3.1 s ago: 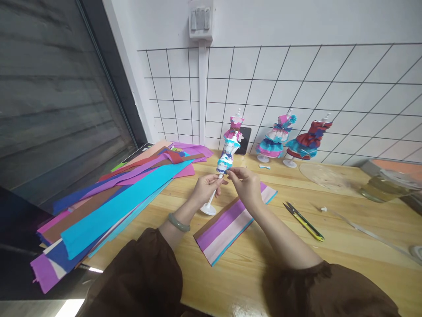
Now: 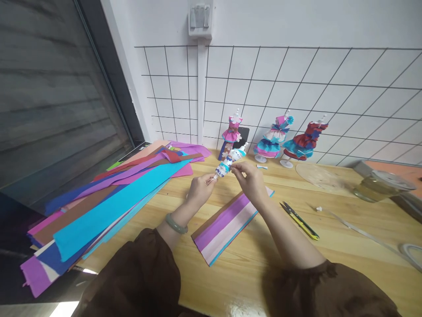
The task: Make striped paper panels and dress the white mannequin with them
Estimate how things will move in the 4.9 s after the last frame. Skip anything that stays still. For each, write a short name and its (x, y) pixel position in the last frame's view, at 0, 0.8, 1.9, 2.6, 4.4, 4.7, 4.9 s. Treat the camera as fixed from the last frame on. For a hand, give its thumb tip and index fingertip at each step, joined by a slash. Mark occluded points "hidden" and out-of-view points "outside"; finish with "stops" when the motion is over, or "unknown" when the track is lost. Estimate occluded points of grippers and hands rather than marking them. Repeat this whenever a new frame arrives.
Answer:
white miniature mannequin on stand: (224, 167) (223, 167) (223, 173) (223, 175) (200, 161) stops
left hand: (216, 180)/(219, 177) (216, 181)/(218, 176) (213, 182)/(214, 179) (212, 183)/(213, 179) (202, 175)/(206, 173) stops
right hand: (233, 168)/(231, 169) (231, 171)/(228, 171) (243, 165)/(239, 168) outside unknown

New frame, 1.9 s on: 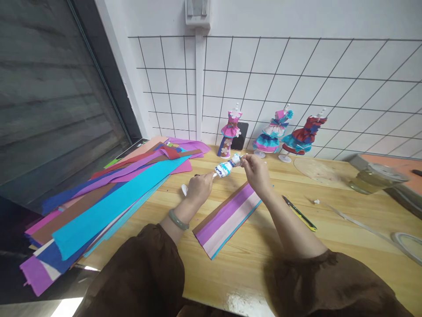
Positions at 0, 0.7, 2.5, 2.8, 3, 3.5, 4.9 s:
white miniature mannequin on stand: (223, 169) (223, 171) (200, 156) (203, 158) (202, 158) (202, 160) (210, 163)
yellow and black thread snips: (300, 214) (300, 214) (300, 214) (300, 214) (300, 214) hidden (218, 168)
left hand: (213, 178)/(213, 175) (212, 179)/(213, 175) (202, 171)/(206, 169) (205, 172)/(208, 171) (205, 172)/(207, 171) (206, 170)/(207, 172) (214, 174)/(217, 173)
right hand: (243, 160)/(240, 163) outside unknown

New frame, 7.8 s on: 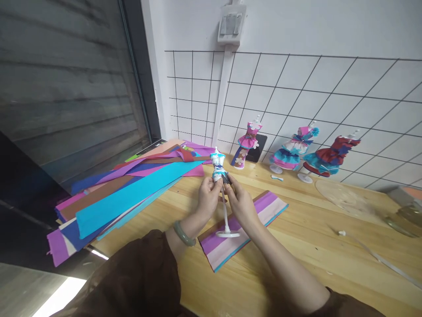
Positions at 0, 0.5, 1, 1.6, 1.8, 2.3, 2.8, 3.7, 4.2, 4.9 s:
yellow and black thread snips: (226, 180) (232, 177) (227, 177) (227, 178) (227, 178) (227, 178) (228, 177) (233, 174) (288, 215) (325, 258)
left hand: (224, 181)/(221, 183) (218, 174)/(218, 175) (219, 175)/(220, 177) (219, 174)/(219, 178) (220, 174)/(220, 178) (223, 178)/(221, 180) (224, 179)/(221, 180) (224, 178)/(221, 180) (219, 173)/(218, 171) (220, 175)/(223, 170)
right hand: (227, 185)/(227, 174) (234, 181)/(233, 168) (228, 186)/(228, 172) (228, 186)/(228, 173) (228, 186)/(228, 173) (229, 185)/(229, 173) (228, 184)/(228, 171) (232, 177)/(226, 172) (288, 215)/(284, 217) (250, 194)/(247, 197)

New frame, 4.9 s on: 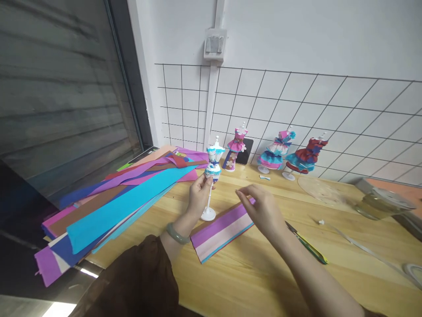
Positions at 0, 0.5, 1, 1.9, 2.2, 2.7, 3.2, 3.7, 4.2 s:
white miniature mannequin on stand: (212, 173) (216, 174) stops
left hand: (213, 178)/(215, 173) (218, 182)/(217, 177) (222, 186)/(218, 178) (220, 185)/(218, 176) (221, 185)/(221, 178) (218, 183)/(218, 176) (221, 186)/(220, 177) (218, 183)/(219, 176) (219, 182)/(220, 177)
right hand: (241, 193)/(239, 197) (222, 180)/(220, 181) (227, 181)/(224, 185) (226, 181)/(225, 186) (227, 182)/(226, 188) (226, 180)/(222, 184) (227, 182)/(228, 189) (228, 179)/(224, 185) (225, 178)/(224, 184)

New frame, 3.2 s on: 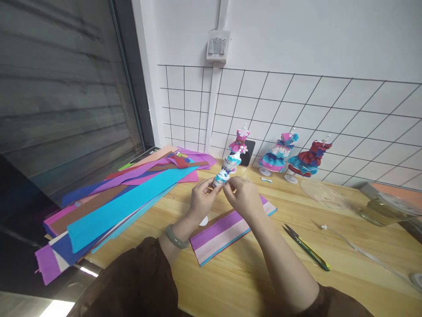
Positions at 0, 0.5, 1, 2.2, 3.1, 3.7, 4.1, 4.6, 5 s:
white miniature mannequin on stand: (222, 178) (219, 175) (219, 176) (220, 178) (211, 173) (214, 173) stops
left hand: (221, 187)/(221, 178) (218, 184)/(219, 177) (219, 184)/(221, 179) (221, 185)/(223, 183) (206, 174)/(212, 177) (208, 175)/(213, 176) (210, 176)/(217, 179) (221, 185)/(214, 173) (217, 182)/(219, 182)
right hand: (228, 184)/(228, 191) (229, 181)/(224, 187) (226, 180)/(225, 186) (227, 181)/(228, 190) (231, 176)/(225, 182) (234, 172)/(226, 174) (223, 180)/(223, 184) stops

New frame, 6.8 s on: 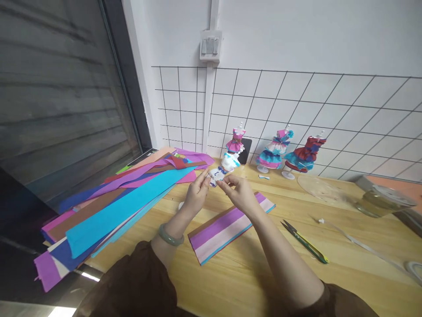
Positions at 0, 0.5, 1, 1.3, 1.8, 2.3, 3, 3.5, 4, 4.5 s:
white miniature mannequin on stand: (217, 176) (211, 178) (206, 176) (203, 173) (217, 178) (217, 177) (205, 170) (202, 170) (202, 171) (204, 173)
blue and white strip of tape and paper: (219, 179) (213, 182) (211, 181) (201, 189) (209, 202) (216, 201) (227, 194) (224, 194) (290, 204) hidden
left hand: (211, 178)/(210, 168) (205, 174)/(210, 179) (203, 174)/(208, 179) (198, 171)/(201, 173) (217, 185)/(216, 174) (214, 182)/(216, 178) (200, 171)/(209, 177) (197, 171)/(204, 171) (198, 173)/(205, 171) (200, 174)/(207, 172)
right hand: (218, 180)/(223, 188) (217, 183)/(221, 191) (218, 184)/(216, 188) (228, 178)/(220, 179) (219, 183)/(222, 191) (220, 185)/(225, 194) (229, 186)/(232, 196) (232, 199)/(231, 196) (293, 203)/(296, 204) (290, 207)/(294, 207)

